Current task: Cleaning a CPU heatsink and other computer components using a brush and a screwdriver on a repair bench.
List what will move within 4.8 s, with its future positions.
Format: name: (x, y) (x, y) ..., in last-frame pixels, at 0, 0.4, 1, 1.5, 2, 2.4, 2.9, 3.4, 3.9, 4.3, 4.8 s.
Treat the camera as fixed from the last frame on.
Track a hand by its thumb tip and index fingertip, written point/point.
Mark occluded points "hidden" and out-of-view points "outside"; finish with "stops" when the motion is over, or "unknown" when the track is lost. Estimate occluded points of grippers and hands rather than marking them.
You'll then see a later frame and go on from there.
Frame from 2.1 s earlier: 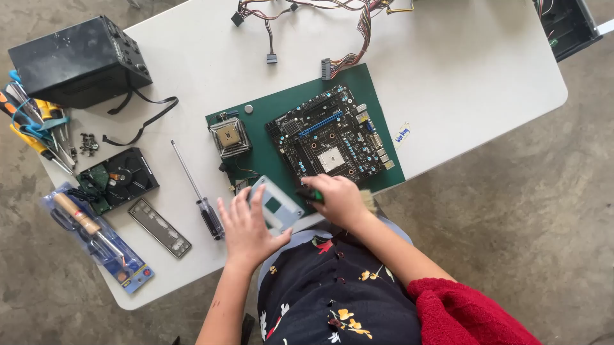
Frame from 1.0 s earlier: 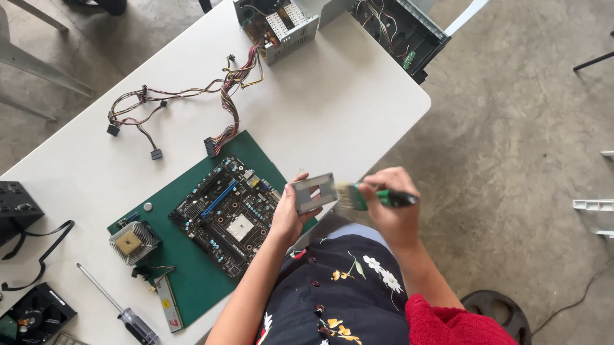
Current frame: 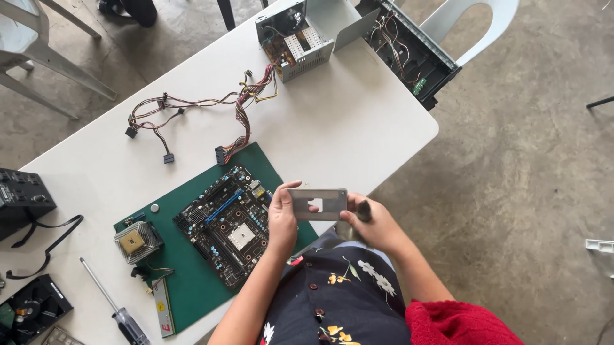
green-handled paintbrush: (355, 217) (339, 238) (357, 230) (361, 218) (373, 211) (359, 228) (364, 230) (372, 205) (358, 217) (363, 214) (360, 228)
left hand: (281, 191)/(297, 183) (296, 186)/(324, 170) (292, 195)/(335, 176) (292, 193)/(329, 176) (298, 196)/(330, 180) (300, 197)/(327, 176) (289, 196)/(319, 174) (287, 200)/(317, 179) (294, 201)/(320, 178) stops
right hand: (338, 211)/(337, 204) (318, 234)/(318, 218) (337, 228)/(330, 209) (336, 214)/(334, 203) (352, 206)/(352, 193) (342, 219)/(342, 207) (341, 225)/(339, 211) (351, 199)/(349, 184) (340, 215)/(336, 204) (342, 211)/(339, 195) (331, 226)/(330, 213)

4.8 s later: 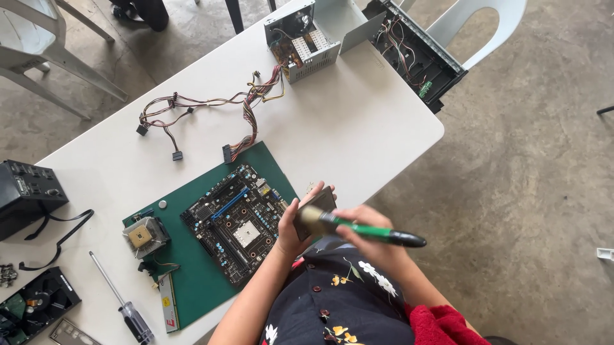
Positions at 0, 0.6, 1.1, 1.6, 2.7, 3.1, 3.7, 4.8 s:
metal CPU backplate: (316, 211) (297, 227) (294, 234) (294, 233) (245, 182) (270, 155) (274, 161) (274, 161)
green-handled paintbrush: (362, 229) (347, 240) (344, 241) (351, 221) (373, 205) (390, 214) (389, 188) (365, 185)
left hand: (295, 202)/(323, 183) (287, 193)/(304, 196) (291, 192)/(313, 193) (281, 195)/(307, 194) (228, 187)/(230, 181) (253, 144)/(273, 148) (217, 183)/(220, 171) (162, 224)/(130, 226)
right hand: (334, 227)/(332, 214) (326, 234)/(320, 223) (320, 240)/(316, 228) (330, 215)/(327, 203) (360, 200)/(360, 191) (377, 211)/(376, 202) (392, 175)/(382, 172) (380, 181)/(367, 182)

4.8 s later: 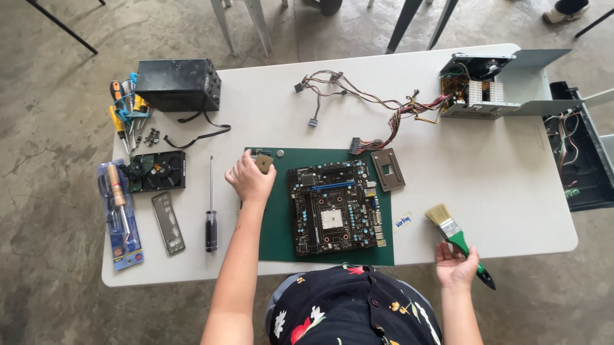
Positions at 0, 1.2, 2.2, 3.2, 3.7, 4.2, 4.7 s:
green-handled paintbrush: (458, 241) (447, 240) (435, 218) (427, 219) (427, 219) (427, 219) (436, 220)
square CPU chip: (263, 164) (331, 153) stops
CPU heatsink with fan: (252, 169) (252, 169) (249, 167) (285, 228) (267, 240) stops
silver RAM stick: (238, 230) (238, 230) (238, 230) (238, 230) (238, 230) (242, 221) (241, 210)
left hand: (271, 165)/(249, 152) (270, 160)/(280, 154) (262, 169)/(236, 154) (298, 252)/(269, 207) (279, 255)/(250, 230) (246, 244)/(243, 231) (244, 220)/(234, 213)
right hand: (474, 246)/(458, 239) (461, 240)/(448, 241) (443, 225)/(429, 223) (302, 225)/(303, 214) (286, 236)/(278, 223) (378, 210)/(382, 194) (445, 245)/(455, 241)

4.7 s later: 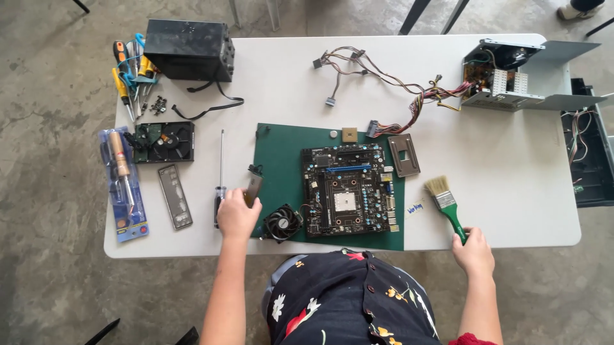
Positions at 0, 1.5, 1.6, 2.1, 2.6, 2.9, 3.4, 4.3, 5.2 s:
green-handled paintbrush: (449, 210) (468, 262) (488, 273) (548, 277) (525, 271) (499, 276) (546, 266) (501, 255) (488, 260)
silver RAM stick: (252, 189) (411, 205) (425, 212) (457, 227) (449, 223) (443, 217) (429, 218) (427, 220) (417, 216)
left hand: (256, 199)/(246, 192) (381, 175)/(425, 176) (397, 176)/(443, 182) (438, 186)/(479, 206) (427, 183)/(471, 199) (420, 179)/(465, 193) (433, 204)/(434, 200) (416, 182)/(448, 187) (419, 191)/(432, 189)
right hand: (456, 235)/(465, 231) (442, 250)/(431, 238) (458, 257)/(445, 244) (517, 258)/(504, 240) (499, 256)/(482, 244) (476, 273)/(461, 263) (527, 249)/(525, 232) (472, 240)/(465, 229) (462, 245)/(452, 232)

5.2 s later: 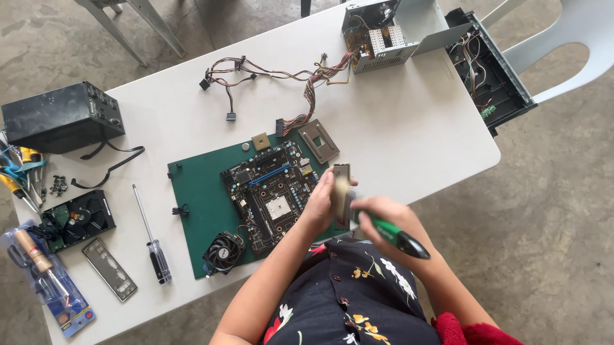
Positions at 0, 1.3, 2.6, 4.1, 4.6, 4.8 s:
green-handled paintbrush: (380, 223) (390, 185) (357, 180) (323, 196) stops
CPU heatsink with fan: (224, 252) (224, 252) (224, 252) (206, 243) stops
silver RAM stick: (341, 196) (214, 155) stops
clear-handled screwdriver: (153, 242) (153, 242) (154, 241) (154, 250) (153, 236) (138, 241)
left hand: (330, 172)/(344, 165) (212, 185)/(211, 172) (172, 256)/(150, 254) (209, 226)/(215, 216) (214, 218)/(220, 213) (212, 217)/(217, 215)
right hand: (361, 216)/(350, 206) (419, 183)/(403, 178) (377, 197)/(373, 195) (170, 245)/(162, 228) (165, 232)/(155, 220) (150, 237)/(134, 229)

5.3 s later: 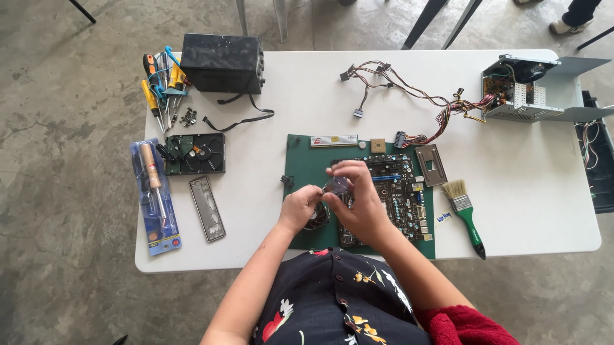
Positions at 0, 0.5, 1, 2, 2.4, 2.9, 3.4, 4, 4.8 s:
clear-handled screwdriver: (337, 188) (335, 198) (331, 179) (324, 183) (325, 177) (329, 182) (330, 182) (330, 190) (351, 177)
left hand: (323, 195)/(322, 196) (320, 231)/(314, 195) (332, 208)/(320, 169) (339, 187)/(329, 162) (335, 192)/(324, 167) (339, 191)/(328, 164) (335, 197)/(327, 168) (340, 197)/(338, 165) (310, 200)/(315, 180)
right hand: (326, 195)/(335, 174) (329, 209)/(327, 196) (328, 182)/(324, 171) (308, 196)/(305, 164) (325, 195)/(326, 157) (322, 200)/(322, 155) (324, 198)/(328, 154) (314, 204)/(320, 150) (349, 184)/(359, 155)

